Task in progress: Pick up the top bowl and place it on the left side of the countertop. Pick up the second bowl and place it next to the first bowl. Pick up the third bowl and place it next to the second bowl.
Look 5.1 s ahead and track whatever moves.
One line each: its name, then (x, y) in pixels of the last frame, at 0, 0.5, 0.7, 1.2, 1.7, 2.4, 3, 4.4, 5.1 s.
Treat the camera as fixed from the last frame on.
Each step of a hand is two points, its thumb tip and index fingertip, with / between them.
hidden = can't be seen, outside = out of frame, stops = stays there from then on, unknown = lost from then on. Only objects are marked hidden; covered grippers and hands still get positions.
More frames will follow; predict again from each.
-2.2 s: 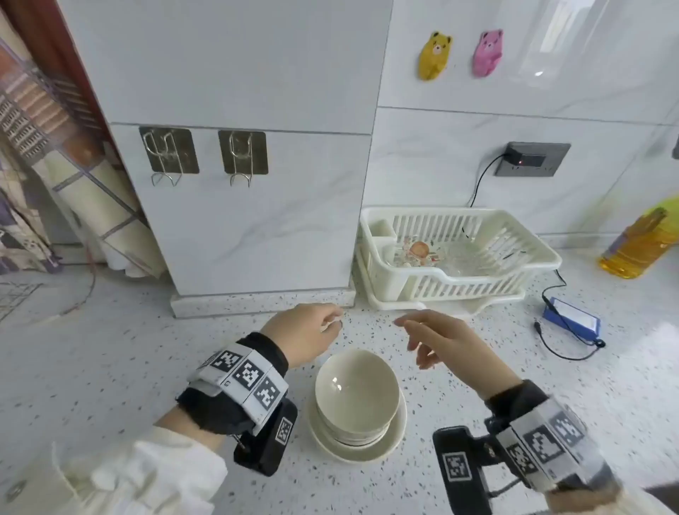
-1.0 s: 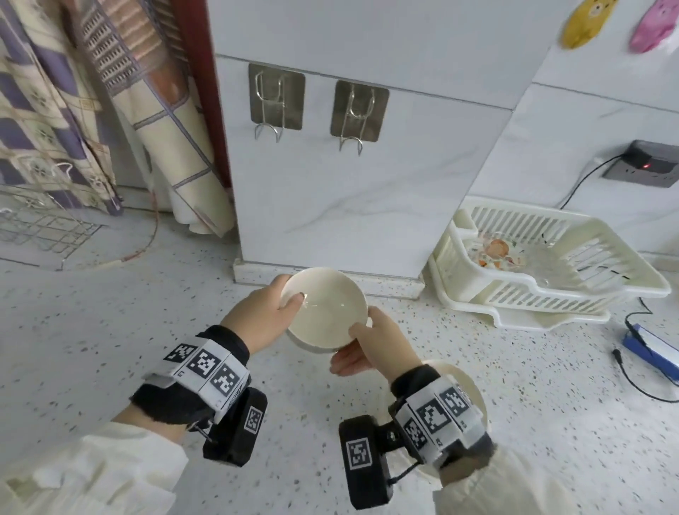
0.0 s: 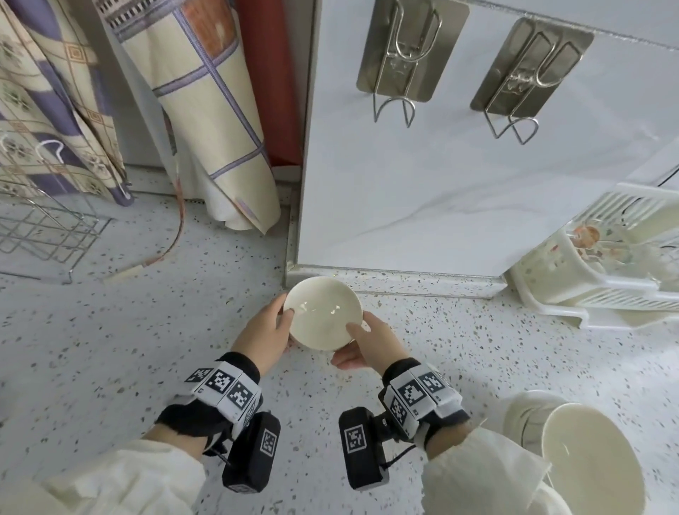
cream bowl with thin stripes: (323, 313) (326, 330) stops
cream bowl with thin stripes: (591, 462) (591, 462) (591, 462) (579, 460) (592, 455) (387, 320) (326, 303) stops
small white bowl: outside outside outside outside outside outside outside outside (619, 443)
left hand: (292, 307)/(297, 291) (345, 338)/(339, 307) (460, 385)/(452, 350) (555, 457)/(518, 426) (555, 452)/(539, 433) (340, 316)/(336, 302) (292, 293)/(300, 292) (515, 411)/(502, 388) (558, 416)/(529, 406)
right hand: (349, 324)/(348, 309) (441, 365)/(415, 353) (566, 408)/(538, 397) (619, 466)/(599, 441) (653, 464)/(614, 425) (425, 339)/(407, 316) (363, 316)/(348, 302) (611, 435)/(610, 416) (647, 436)/(612, 402)

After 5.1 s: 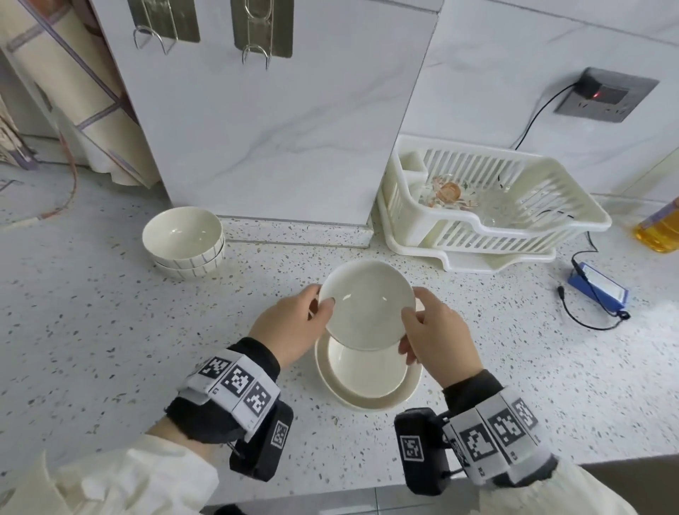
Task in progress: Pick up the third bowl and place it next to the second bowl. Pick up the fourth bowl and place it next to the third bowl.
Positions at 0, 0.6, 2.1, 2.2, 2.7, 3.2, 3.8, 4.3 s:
small white bowl: (367, 305) (257, 253) stops
small white bowl: (367, 368) (367, 368) (367, 368) (367, 368) (363, 354) (370, 349) (286, 243) (265, 233)
left hand: (334, 295)/(331, 299) (255, 274)/(244, 242) (244, 278)/(241, 264) (245, 291)/(249, 284) (325, 333)/(330, 315) (340, 337)/(332, 330) (261, 246)/(261, 233) (248, 238)/(248, 224)
right hand: (407, 308)/(394, 291) (293, 278)/(294, 269) (301, 263)/(305, 252) (322, 268)/(315, 263) (395, 338)/(397, 331) (412, 337)/(404, 328) (327, 249)/(322, 241) (301, 244)/(299, 237)

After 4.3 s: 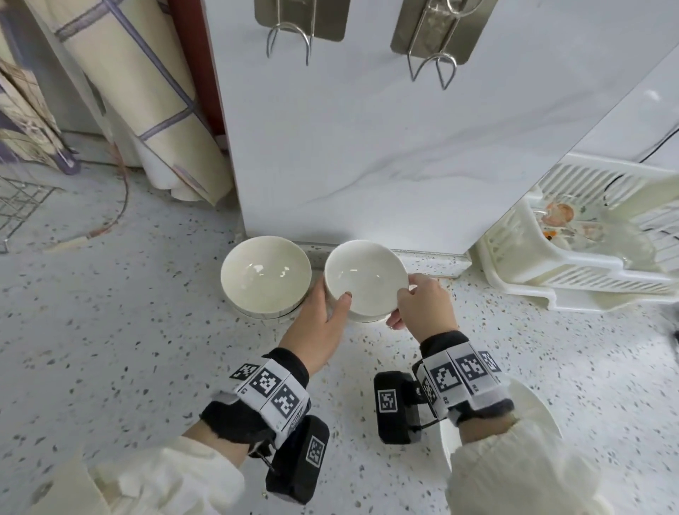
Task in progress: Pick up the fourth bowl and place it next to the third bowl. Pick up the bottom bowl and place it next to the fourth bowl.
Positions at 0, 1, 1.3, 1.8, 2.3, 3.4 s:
large white bowl: (520, 412) (520, 412) (526, 469) (511, 411) (480, 318) (474, 303)
left hand: (352, 290)/(343, 265) (388, 369)/(375, 344) (450, 422)/(435, 398) (455, 403)/(433, 374) (445, 332)/(425, 296) (443, 319)/(421, 283)
right hand: (407, 292)/(397, 277) (504, 342)/(480, 332) (554, 409)/(540, 392) (534, 407)/(518, 395) (505, 330)/(491, 338) (500, 317)/(483, 321)

